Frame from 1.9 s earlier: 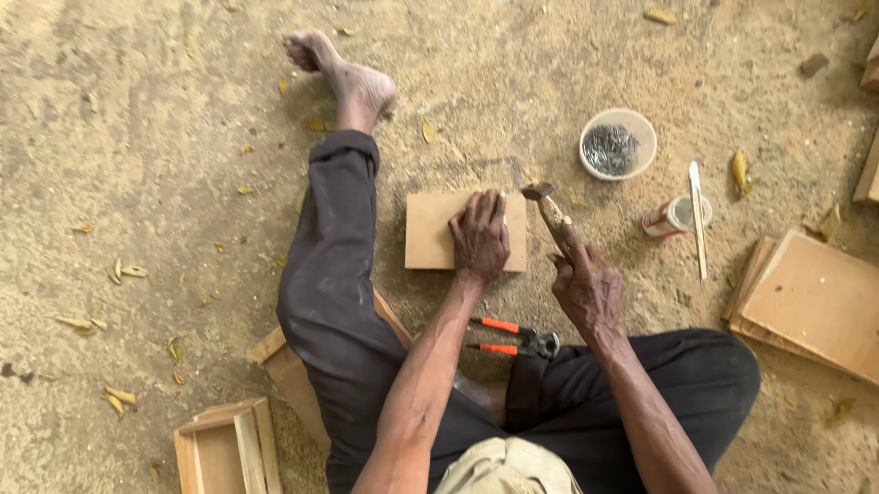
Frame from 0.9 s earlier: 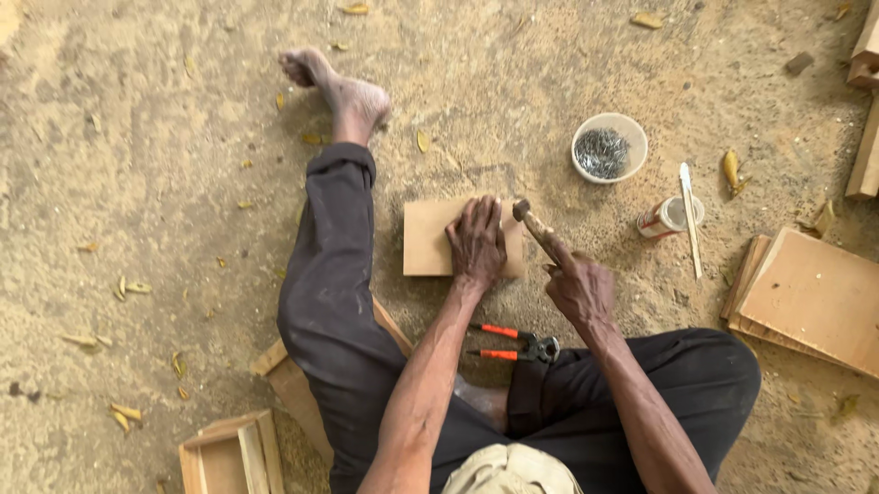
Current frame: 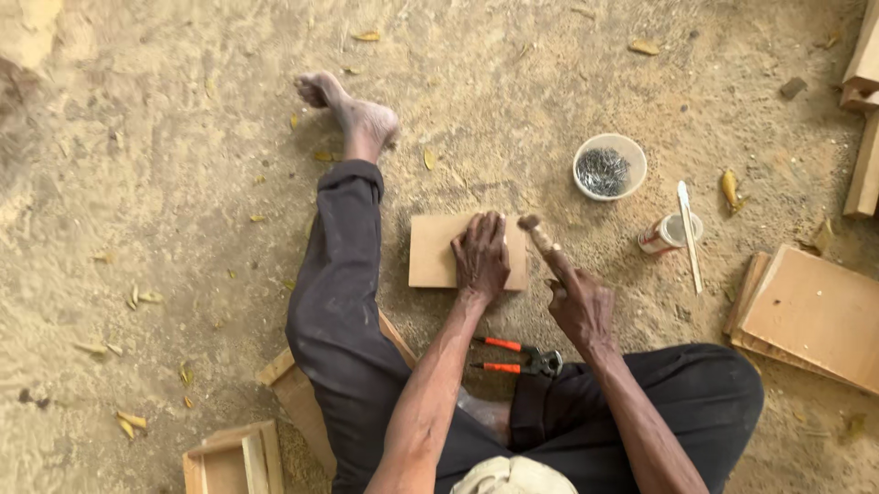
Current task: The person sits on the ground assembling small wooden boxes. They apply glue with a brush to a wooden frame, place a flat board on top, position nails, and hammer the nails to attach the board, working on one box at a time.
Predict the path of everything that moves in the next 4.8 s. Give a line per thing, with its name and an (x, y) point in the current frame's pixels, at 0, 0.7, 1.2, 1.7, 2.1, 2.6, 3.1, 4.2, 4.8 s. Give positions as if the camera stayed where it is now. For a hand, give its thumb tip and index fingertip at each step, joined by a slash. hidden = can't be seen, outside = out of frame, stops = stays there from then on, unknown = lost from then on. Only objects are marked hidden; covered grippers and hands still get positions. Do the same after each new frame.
hammer with wooden handle: (548, 248) (554, 252) (593, 288) (591, 294) stops
wooden box with flat board top: (467, 251) (467, 251) (479, 244) (472, 247) (476, 234) (478, 240) (476, 242) (467, 225) (467, 225)
left hand: (500, 247)/(499, 219) (507, 244)/(504, 216) (464, 230)/(461, 203) (453, 241)/(440, 224) (454, 247)/(442, 261) (459, 274)/(449, 272) (456, 276)/(446, 273) (517, 229)/(528, 219) (574, 167)/(577, 172)
right hand: (555, 283)/(556, 252) (560, 290)/(566, 255) (593, 312)/(608, 267) (482, 296)/(497, 269) (503, 275)/(528, 237) (519, 293)/(531, 272) (516, 293)/(523, 277) (551, 305)/(555, 282) (512, 308)/(509, 275)

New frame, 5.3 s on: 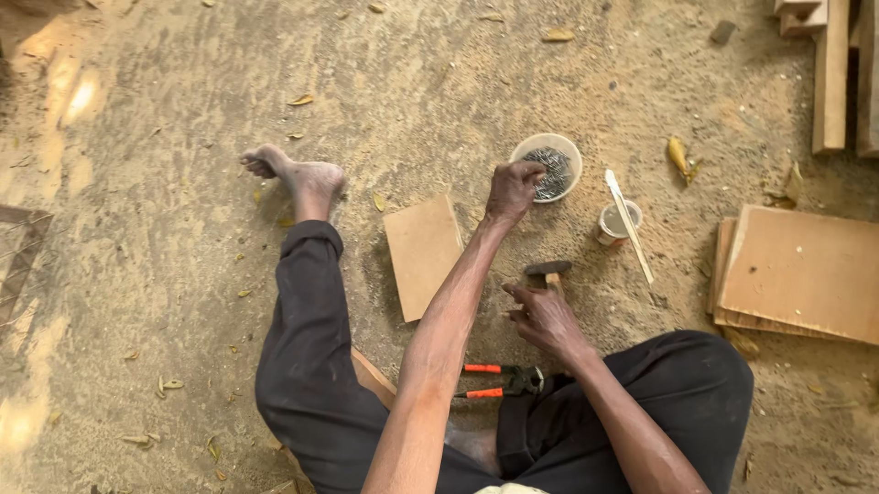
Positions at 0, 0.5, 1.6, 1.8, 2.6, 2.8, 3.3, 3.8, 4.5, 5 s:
hammer with wooden handle: (554, 285) (554, 285) (554, 285) (554, 285) (554, 285) (554, 285) (559, 295) (562, 308) (497, 311) (497, 309)
wooden box with flat board top: (424, 257) (424, 257) (441, 249) (447, 246) (453, 242) stops
left hand: (544, 164)/(551, 162) (549, 174)/(553, 165) (418, 275)/(419, 272) (422, 280)/(425, 277) (423, 279)/(424, 279) (438, 270)/(443, 271) (499, 266)/(493, 259) (499, 268)/(491, 259) (495, 266)/(489, 260) (499, 272)/(491, 264)
right hand: (511, 315)/(502, 282) (525, 305)/(517, 279) (513, 299)/(521, 257) (513, 296)/(528, 260) (519, 298)/(533, 255) (542, 290)/(541, 263) (585, 307)/(590, 266) (587, 314)/(607, 277) (546, 326)/(546, 290) (547, 326)/(545, 293)

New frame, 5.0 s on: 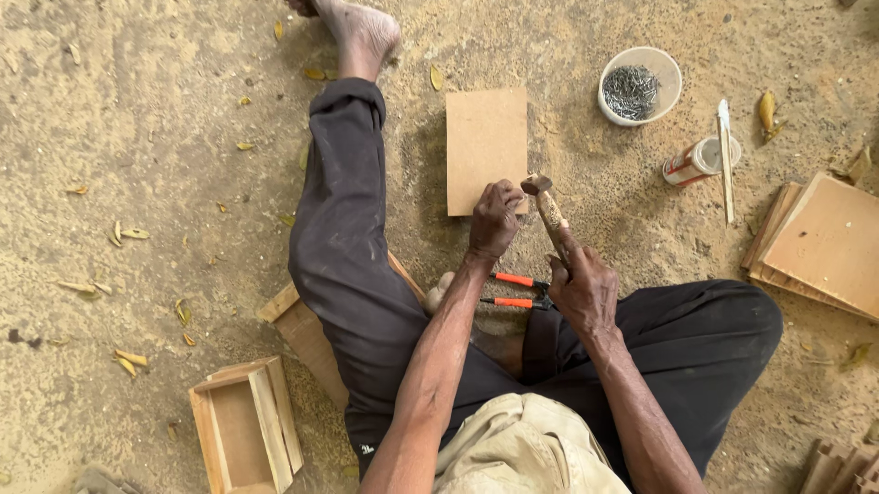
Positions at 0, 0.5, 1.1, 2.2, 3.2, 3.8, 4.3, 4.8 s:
hammer with wooden handle: (554, 221) (565, 224) (558, 222) (550, 203) (538, 210) (540, 207) (544, 210) (553, 206)
left hand: (516, 198)/(512, 188) (523, 214)/(511, 184) (502, 192)/(511, 175) (511, 196)/(514, 174) (511, 194)/(512, 173) (517, 197)/(501, 164) stops
right hand: (554, 259)/(564, 226) (565, 262)/(576, 230) (559, 264)/(570, 230) (553, 241)/(556, 210) (548, 246)/(550, 219) (550, 247)/(548, 213) (547, 250)/(548, 220) (549, 244)/(555, 219)

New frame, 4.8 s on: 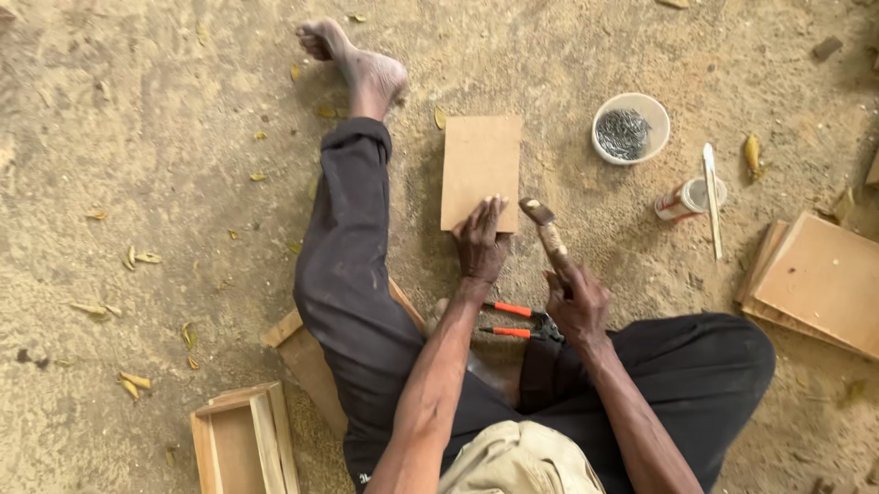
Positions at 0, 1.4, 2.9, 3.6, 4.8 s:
hammer with wooden handle: (551, 239) (580, 250) (584, 242) stops
wooden box with flat board top: (481, 174) (473, 201) (482, 206) stops
left hand: (509, 230)/(499, 197) (501, 203)/(477, 142) (589, 129)/(593, 119) (459, 201)/(467, 193) (473, 185)/(485, 177)
right hand: (548, 274)/(554, 250) (553, 279)/(574, 265) (531, 263)/(554, 245) (547, 270)/(570, 256) (571, 266)/(582, 244)

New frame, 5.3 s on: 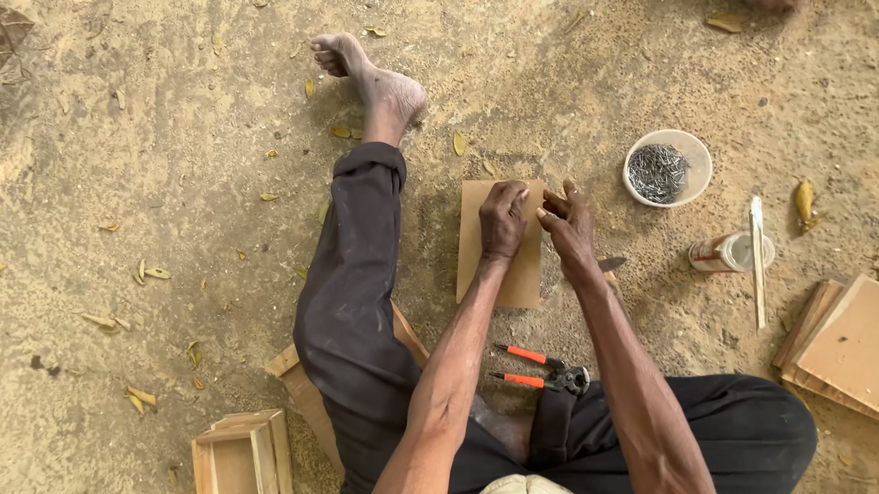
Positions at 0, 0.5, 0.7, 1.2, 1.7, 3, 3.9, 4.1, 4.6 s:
hammer with wooden handle: (611, 277) (598, 289) (610, 298) (607, 289) (597, 248) (573, 211) (576, 207) (569, 209) (564, 212)
left hand: (522, 188)/(527, 182) (530, 192)/(534, 186) (531, 189)/(533, 185) (534, 191)/(537, 185) (533, 192)/(537, 186) (538, 191)/(531, 176) (547, 223)/(521, 182) stops
right hand: (544, 214)/(571, 178) (585, 274)/(604, 244) (601, 334)/(631, 292) (591, 321)/(625, 288) (579, 290)/(621, 244) (578, 251)/(587, 221) (579, 243)/(587, 226) (573, 252)/(581, 218) (572, 260)/(569, 229)

